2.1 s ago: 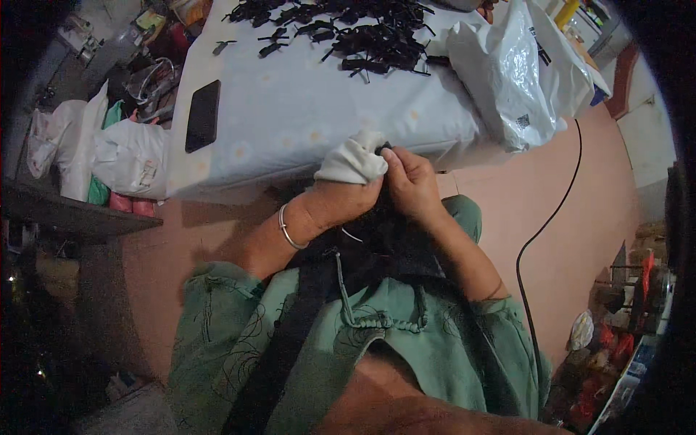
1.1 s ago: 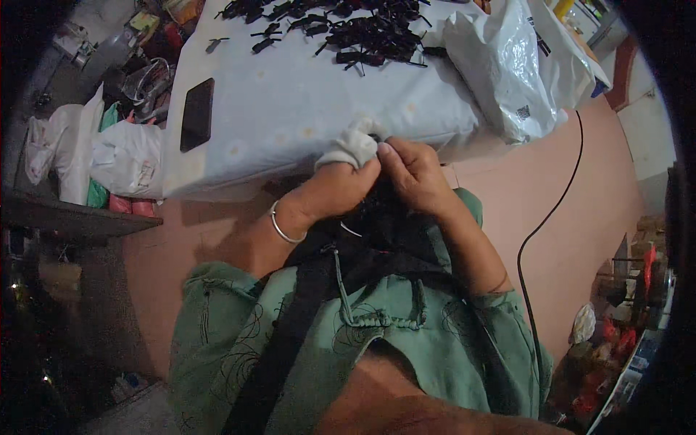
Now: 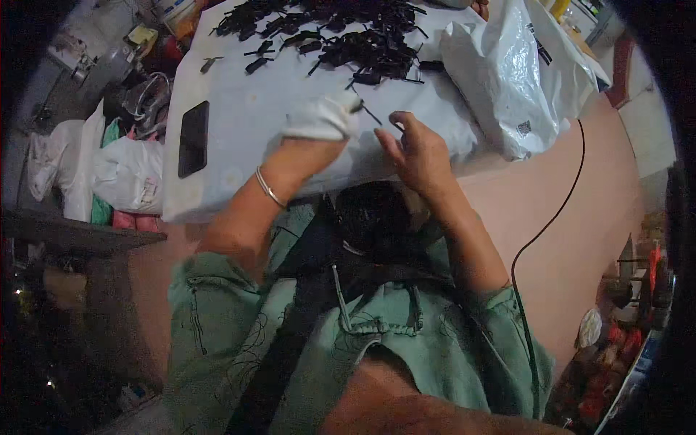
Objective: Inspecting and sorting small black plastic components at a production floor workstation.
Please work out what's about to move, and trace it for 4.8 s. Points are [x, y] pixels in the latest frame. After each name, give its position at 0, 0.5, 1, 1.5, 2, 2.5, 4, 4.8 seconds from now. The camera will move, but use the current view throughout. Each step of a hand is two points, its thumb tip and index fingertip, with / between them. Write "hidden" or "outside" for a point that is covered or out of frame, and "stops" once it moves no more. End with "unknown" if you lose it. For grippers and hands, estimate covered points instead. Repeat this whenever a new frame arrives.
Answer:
black plastic component with cord: [357, 107] [357, 144] [366, 165] [372, 160] [365, 159] [367, 160] hidden hidden
left hand: [348, 109]/[348, 107] [360, 142]/[353, 130] [369, 173]/[373, 150] [374, 168]/[372, 151] [363, 165]/[366, 141] [372, 173]/[378, 148] [356, 138]/[359, 132] [358, 158]/[358, 149]
right hand: [387, 128]/[397, 125] [364, 173]/[372, 181] [381, 154]/[388, 166] [380, 158]/[380, 169] [380, 172]/[381, 173] [376, 161]/[379, 172] [362, 130]/[367, 130] [363, 147]/[359, 161]

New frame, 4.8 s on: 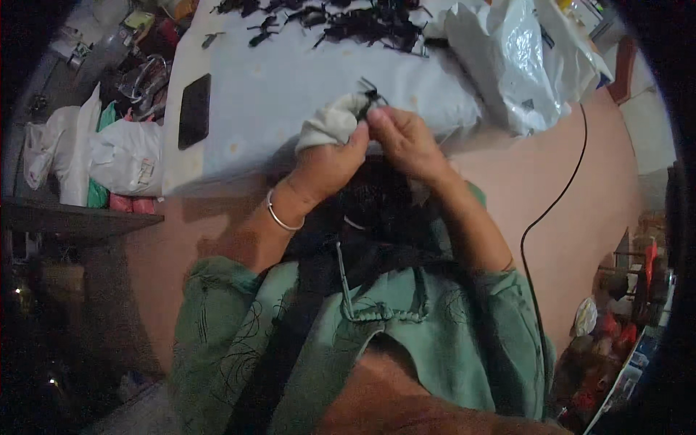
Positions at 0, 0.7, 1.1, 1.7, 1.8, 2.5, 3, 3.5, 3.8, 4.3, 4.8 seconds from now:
black plastic component with cord: [364, 113] [343, 88] [342, 101] [280, 175] [288, 184] hidden hidden hidden hidden hidden hidden
left hand: [363, 124]/[363, 115] [350, 103]/[354, 100] [343, 124]/[349, 108] [290, 180]/[295, 161] [296, 184]/[302, 167] [379, 199]/[394, 203] [376, 242]/[387, 227] [375, 229]/[389, 223] [388, 196]/[401, 202] [362, 155]/[379, 156] [351, 160]/[359, 149]
right hand: [368, 113]/[363, 128] [378, 128]/[377, 117] [412, 120]/[411, 123] [429, 159]/[429, 160] [424, 163]/[425, 162] [386, 182]/[381, 183] [352, 204]/[353, 203] [326, 240]/[329, 232] [346, 202]/[339, 205] [420, 123]/[406, 133] [367, 156]/[376, 141]

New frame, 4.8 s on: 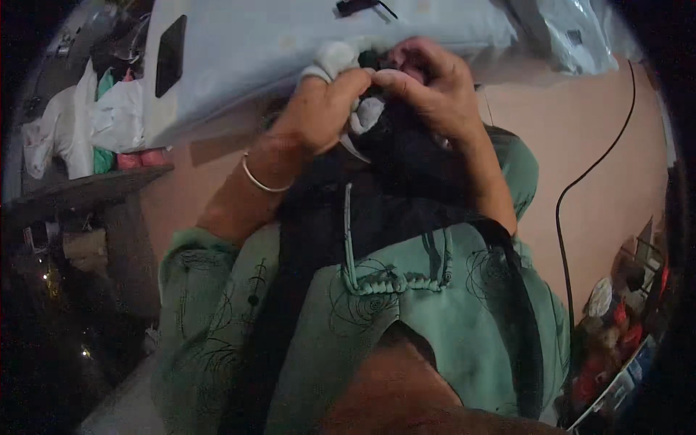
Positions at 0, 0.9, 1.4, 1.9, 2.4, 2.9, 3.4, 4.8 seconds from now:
black plastic component with cord: [357, 5] [357, 5] [357, 5] [343, 9] [365, 73] [355, 25] [360, 47] [365, 39]
left hand: [357, 85]/[367, 73] [393, 87]/[396, 69] [349, 82]/[355, 60] [341, 66]/[334, 38] [345, 91]/[358, 66] [353, 31]/[349, 15] [366, 68]/[369, 52] [369, 70]/[372, 57]
right hand: [377, 80]/[388, 61] [388, 65]/[375, 63] [432, 34]/[430, 40] [390, 15]/[403, 25] [400, 51]/[410, 70] [379, 63]/[389, 44] [376, 53]/[387, 68] [367, 59]/[370, 73]

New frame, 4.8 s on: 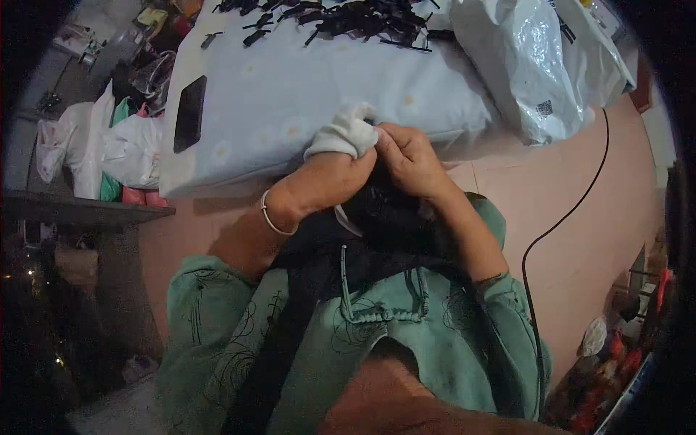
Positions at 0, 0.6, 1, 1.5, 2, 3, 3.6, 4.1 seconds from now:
bunch of black plastic components: [372, 22] [383, 20] [370, 58] [335, 63] stops
black plastic component with cord: hidden hidden [399, 91] [382, 96] [326, 111] [345, 142] [346, 146] [331, 144]
left hand: [371, 144]/[374, 132] [406, 10]/outside [392, 65]/[389, 45] [303, 64]/[319, 53] [311, 116]/[321, 107] [341, 160]/[341, 151] [340, 164]/[341, 154] [330, 154]/[330, 138]
right hand: [370, 134]/[372, 144] [404, 125]/[411, 140] [427, 105]/[430, 122] [423, 109]/[422, 98] [353, 142]/[353, 133] [344, 143]/[345, 158] [346, 148]/[346, 159] [356, 168]/[360, 166]

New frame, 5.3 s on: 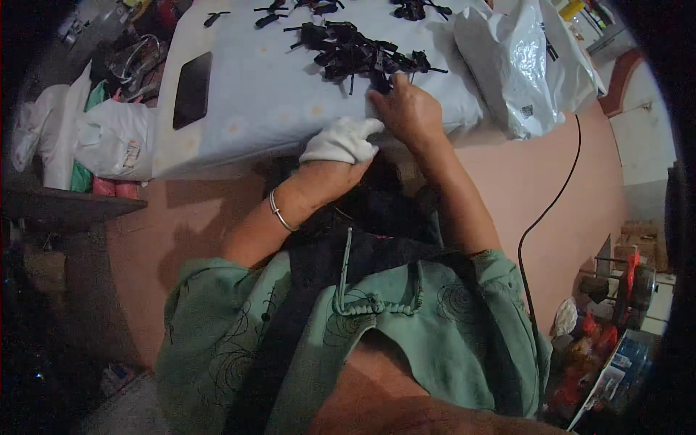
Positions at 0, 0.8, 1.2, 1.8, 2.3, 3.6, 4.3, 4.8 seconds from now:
black plastic component with cord: [381, 83] [363, 106] [366, 122] [366, 120] [360, 131] [337, 120] [352, 128] hidden
left hand: [371, 145]/[376, 129] [361, 114]/[367, 102] [366, 133]/[367, 114] [365, 138]/[363, 122] [363, 145]/[361, 137] [340, 128]/[345, 114] [354, 141]/[356, 126] [354, 139]/[353, 121]
right hand: [378, 92]/[398, 93] [372, 127]/[378, 117] [376, 119]/[381, 131] [376, 125]/[366, 142] [361, 131]/[350, 141] [370, 144]/[367, 143] [358, 139]/[359, 145] [366, 89]/[377, 95]

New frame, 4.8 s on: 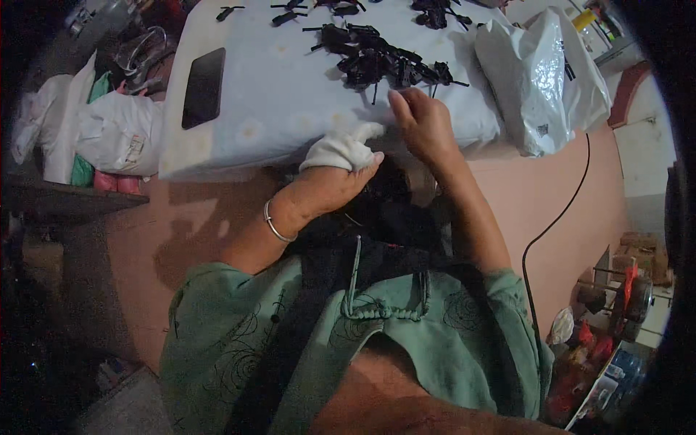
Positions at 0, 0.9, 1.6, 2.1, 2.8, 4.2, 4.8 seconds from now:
black plastic component with cord: [359, 79] [362, 86] [377, 125] [388, 130] [360, 116] hidden hidden
black plastic component with cord: hidden hidden hidden [430, 78] [430, 78] [425, 79] [390, 108]
left hand: [376, 151]/[375, 132] [352, 96]/[353, 73] [376, 137]/[383, 128] [380, 141]/[379, 130] [366, 125]/[369, 112] [387, 145]/[387, 132] [394, 114]/[390, 102]
right hand: [389, 98]/[399, 105] [400, 82]/[394, 88] [382, 138]/[387, 138] [388, 134]/[383, 150] [383, 154]/[387, 158] [447, 89]/[453, 87] [415, 140]/[409, 129]

